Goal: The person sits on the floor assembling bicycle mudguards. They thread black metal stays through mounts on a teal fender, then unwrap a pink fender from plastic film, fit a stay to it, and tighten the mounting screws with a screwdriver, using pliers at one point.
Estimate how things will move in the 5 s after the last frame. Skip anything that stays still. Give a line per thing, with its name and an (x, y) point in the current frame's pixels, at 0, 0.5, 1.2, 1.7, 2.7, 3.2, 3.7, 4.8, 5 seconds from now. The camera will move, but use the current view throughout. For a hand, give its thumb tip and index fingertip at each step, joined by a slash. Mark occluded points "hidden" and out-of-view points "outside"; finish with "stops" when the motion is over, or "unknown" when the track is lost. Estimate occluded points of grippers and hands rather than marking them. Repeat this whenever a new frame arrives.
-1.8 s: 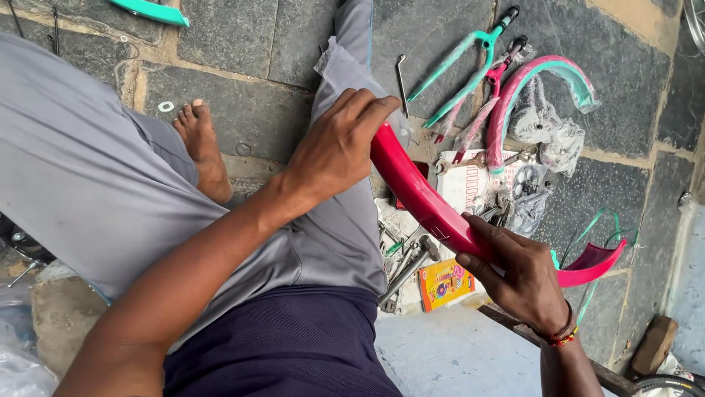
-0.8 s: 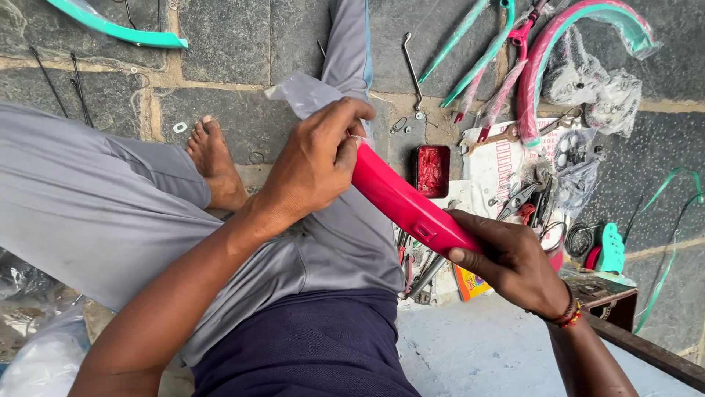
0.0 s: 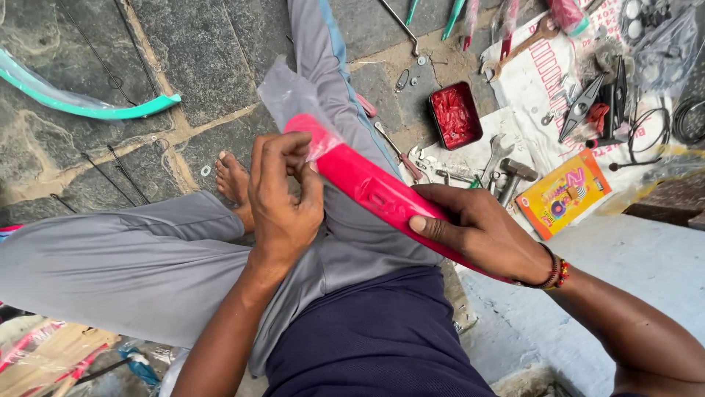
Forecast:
pink bicycle fender: (391, 201) (392, 211) (301, 171) (295, 73) (250, 107) (187, 77) (213, 152) (310, 104) (307, 96)
clear plastic sleeve: (295, 108) (316, 129) (260, 132) (241, 46) (225, 95) (183, 67) (223, 158) (314, 109) (311, 103)
screwdriver with dark red handle: (401, 154) (401, 154) (401, 154) (401, 154) (401, 154) (401, 154) (401, 154) (349, 94) (343, 103)
left hand: (309, 166)/(306, 137) (362, 204)/(385, 179) (273, 148)/(300, 125) (358, 186)/(323, 172) (157, 245)/(194, 56) (257, 154)/(253, 113) (182, 138)/(182, 113) (309, 166)/(308, 114) (311, 132)/(315, 137)
right hand: (412, 224)/(410, 201) (402, 227)/(397, 212) (402, 238)/(395, 207) (412, 206)/(416, 177) (426, 221)/(409, 192) (408, 234)/(396, 193) (427, 150)/(431, 150) (323, 87)/(334, 79) (335, 60)/(338, 67)

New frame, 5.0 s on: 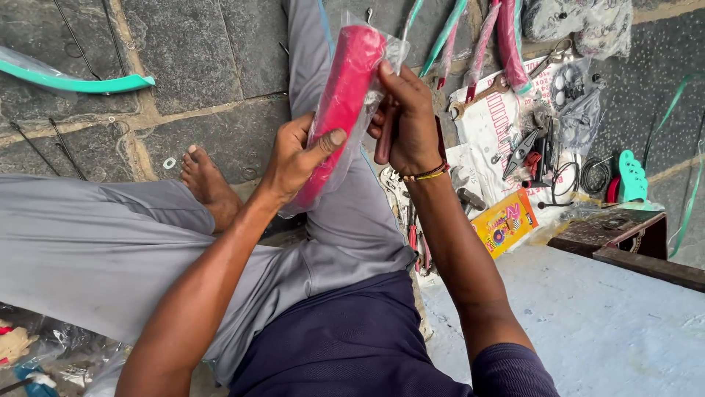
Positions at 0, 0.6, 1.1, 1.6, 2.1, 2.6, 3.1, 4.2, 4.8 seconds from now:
pink bicycle fender: (342, 101) (325, 79) (350, 97) (313, 104) (233, 100) (219, 110) (208, 117) (244, 90) (249, 84)
clear plastic sleeve: (344, 108) (330, 89) (353, 104) (312, 108) (236, 109) (222, 115) (210, 121) (249, 95) (250, 91)
screwdriver with dark red handle: (390, 110) (387, 178) (383, 187) (411, 156) (419, 192) (425, 213) stops
pliers with pink handles: hidden hidden hidden hidden (394, 203) (394, 203) (394, 203) (330, 147) (299, 103)
left hand: (340, 134)/(336, 141) (319, 122)/(320, 142) (340, 131)/(332, 152) (305, 115)/(305, 135) (216, 102)/(216, 137) unknown
right hand: (378, 73)/(374, 81) (407, 193)/(400, 188) (394, 203)/(386, 186) (414, 172)/(410, 152) (400, 198)/(401, 187) (348, 156)/(349, 149) (407, 225)/(412, 216) (358, 162)/(339, 144) (278, 138)/(285, 133)

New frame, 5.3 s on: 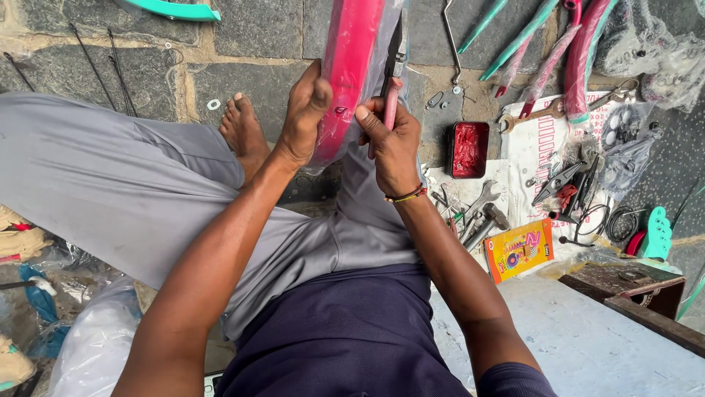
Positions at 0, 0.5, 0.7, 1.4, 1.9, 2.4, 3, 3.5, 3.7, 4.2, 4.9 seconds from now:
pink bicycle fender: (352, 50) (387, 63) (417, 64) (427, 86) (472, 87) (501, 94) (419, 139) (395, 89) (366, 71) (302, 54) (302, 2)
clear plastic sleeve: (358, 55) (391, 57) (420, 59) (438, 75) (483, 74) (512, 80) (430, 120) (398, 83) (367, 66) (299, 43) outside
pliers with pink handles: (393, 79) (503, 97) (520, 107) (505, 114) (529, 153) (525, 168) (538, 57) (475, 26) (439, 17) (439, 100) (439, 180)
left hand: (329, 88)/(345, 72) (374, 104)/(370, 96) (391, 108)/(381, 103) (398, 117)/(394, 103) (439, 153)/(421, 147) (453, 184)/(429, 172) (386, 208)/(380, 199) (376, 105)/(347, 48) (392, 101)/(391, 83) (308, 32)/(307, 26) outside
right hand: (360, 109)/(363, 109) (515, 126)/(514, 107) (566, 122)/(551, 105) (516, 126)/(573, 100) (534, 155)/(548, 130) (519, 167)/(531, 135) (534, 109)/(524, 92) (480, 70)/(467, 56) (447, 67)/(432, 44) (422, 171)/(432, 171) (395, 151)/(409, 116)

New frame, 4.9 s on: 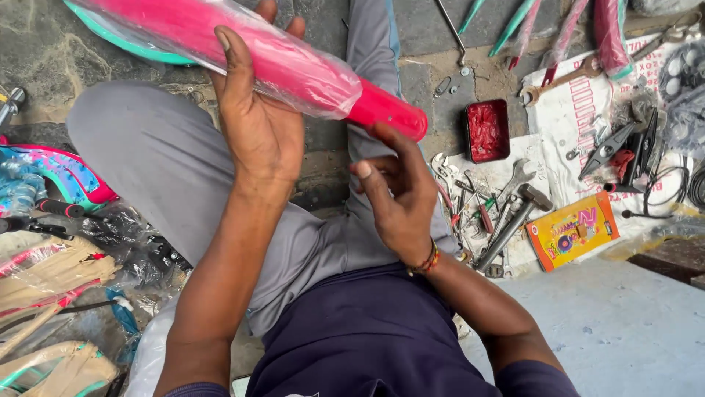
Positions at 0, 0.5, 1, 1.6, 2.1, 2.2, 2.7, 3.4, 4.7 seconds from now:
pink bicycle fender: (248, 50) (247, 68) (228, 62) (310, 104) (332, 121) (330, 114) (325, 117) (334, 118) (373, 97)
clear plastic sleeve: (220, 42) (230, 59) (217, 56) (300, 88) (325, 99) (323, 96) (320, 96) (330, 102) (369, 85)
left hand: (223, 42)/(228, 6) (248, 71)/(256, 39) (246, 56)/(258, 32) (302, 67)/(314, 60) (349, 156)/(352, 155) (350, 160)/(352, 158) (348, 175)/(353, 171) (352, 196)/(352, 194) (389, 185)/(388, 164)
right hand: (360, 168)/(373, 132) (370, 185)/(379, 175) (379, 163)/(383, 159) (356, 209)/(350, 180) (360, 197)/(353, 175) (357, 198)/(352, 176) (359, 204)/(358, 186) (364, 210)/(365, 197) (451, 106)/(449, 104)

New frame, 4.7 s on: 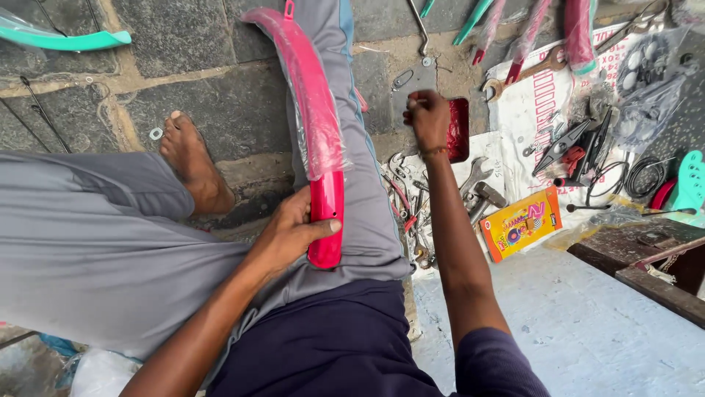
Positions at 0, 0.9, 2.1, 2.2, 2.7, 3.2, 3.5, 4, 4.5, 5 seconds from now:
pink bicycle fender: (316, 110) (309, 138) (324, 130) (324, 130) (324, 130) (324, 130) (324, 130) (324, 130) (324, 130) (317, 123)
clear plastic sleeve: (312, 94) (302, 113) (319, 106) (319, 106) (319, 106) (319, 106) (319, 106) (319, 106) (319, 106) (317, 98)
small silver screw: hidden (379, 205) (348, 259) (348, 258) (341, 267) (338, 255) (353, 235) (334, 242) (333, 251) (325, 207)
left hand: (338, 225)/(338, 195) (341, 235)/(339, 208) (343, 247)/(342, 239) (340, 247)/(341, 232) (336, 235)/(337, 231) (322, 229)/(332, 233) (288, 227)/(300, 210) (273, 236)/(278, 221) (373, 291)/(350, 250) (340, 221)/(305, 166)
right hand: (412, 101)/(410, 98) (390, 191)/(390, 180) (346, 257)/(351, 236) (346, 254)/(349, 236) (340, 256)/(340, 248) (337, 247)/(336, 242) (357, 228)/(363, 223) (342, 235)/(351, 226) (384, 229)/(353, 236) (410, 134)/(385, 150)

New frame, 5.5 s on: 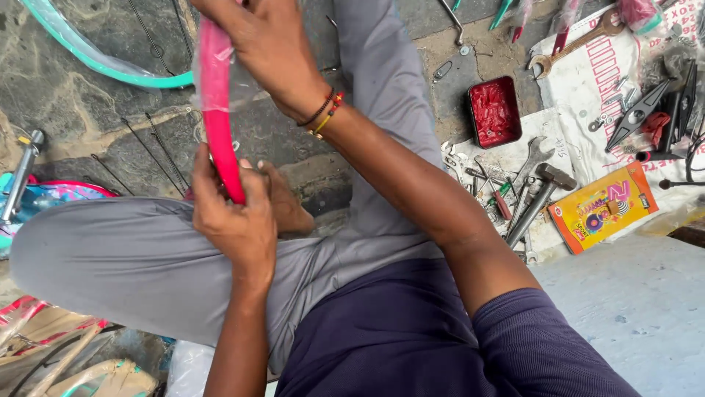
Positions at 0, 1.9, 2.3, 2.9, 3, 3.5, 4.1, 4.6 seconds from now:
pink bicycle fender: (215, 77) hidden hidden outside (50, 96) (190, 21) (210, 10) (168, 70)
small silver screw: (235, 144) hidden hidden outside (27, 121) (211, 120) (223, 110) (141, 83)
black U-shaped metal stay: hidden (220, 91) (221, 119) (248, 69) (268, 107) (458, 172) outside (294, 191)
right hand: outside/(223, 21) (273, 112)/(248, 99) (247, 135)/(197, 100) (230, 57)/(262, 16) (269, 103)/(307, 37) (264, 191)/(346, 121) (265, 160)/(375, 51) (322, 97)/(323, 86)

